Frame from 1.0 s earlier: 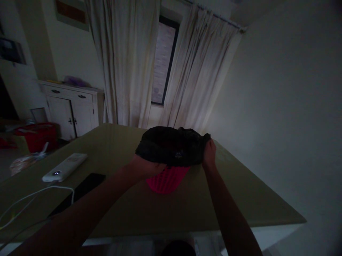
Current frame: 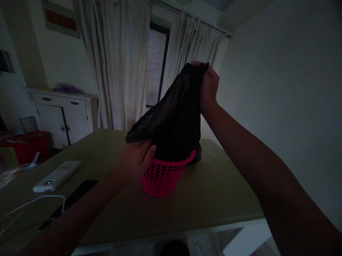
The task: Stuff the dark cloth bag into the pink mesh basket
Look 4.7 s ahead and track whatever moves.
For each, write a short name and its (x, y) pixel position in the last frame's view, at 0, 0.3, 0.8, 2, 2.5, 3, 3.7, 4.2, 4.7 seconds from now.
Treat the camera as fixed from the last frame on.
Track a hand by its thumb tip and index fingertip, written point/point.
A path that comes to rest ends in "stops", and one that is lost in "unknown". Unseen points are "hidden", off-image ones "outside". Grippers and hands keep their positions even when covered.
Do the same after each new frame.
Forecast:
black plastic bag: (175, 121) (175, 131) (167, 133) (152, 138) (157, 136) (160, 135) (159, 140) (159, 140) (155, 146)
left hand: (154, 146)/(158, 144) (146, 128)/(130, 112) (138, 110)/(138, 110) (140, 116)/(149, 124) unknown
right hand: (212, 64)/(187, 71) (213, 88)/(211, 87) (203, 112)/(200, 106) unknown

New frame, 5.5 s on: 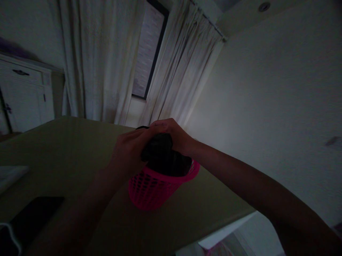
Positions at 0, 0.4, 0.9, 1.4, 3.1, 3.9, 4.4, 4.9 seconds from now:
black plastic bag: (166, 156) (162, 156) (157, 154) (159, 154) (219, 172) (219, 181) stops
black plastic bag: (192, 144) (192, 144) (192, 144) (192, 144) (192, 144) (180, 138) (182, 136) (189, 128)
left hand: (152, 141)/(167, 129) (147, 134)/(155, 128) (145, 135)/(148, 125) (130, 123)/(127, 130) unknown
right hand: (150, 137)/(150, 139) (154, 150)/(150, 148) (145, 147)/(150, 130) (181, 154)/(178, 158) (226, 162)/(225, 163) (189, 139)/(187, 142) unknown

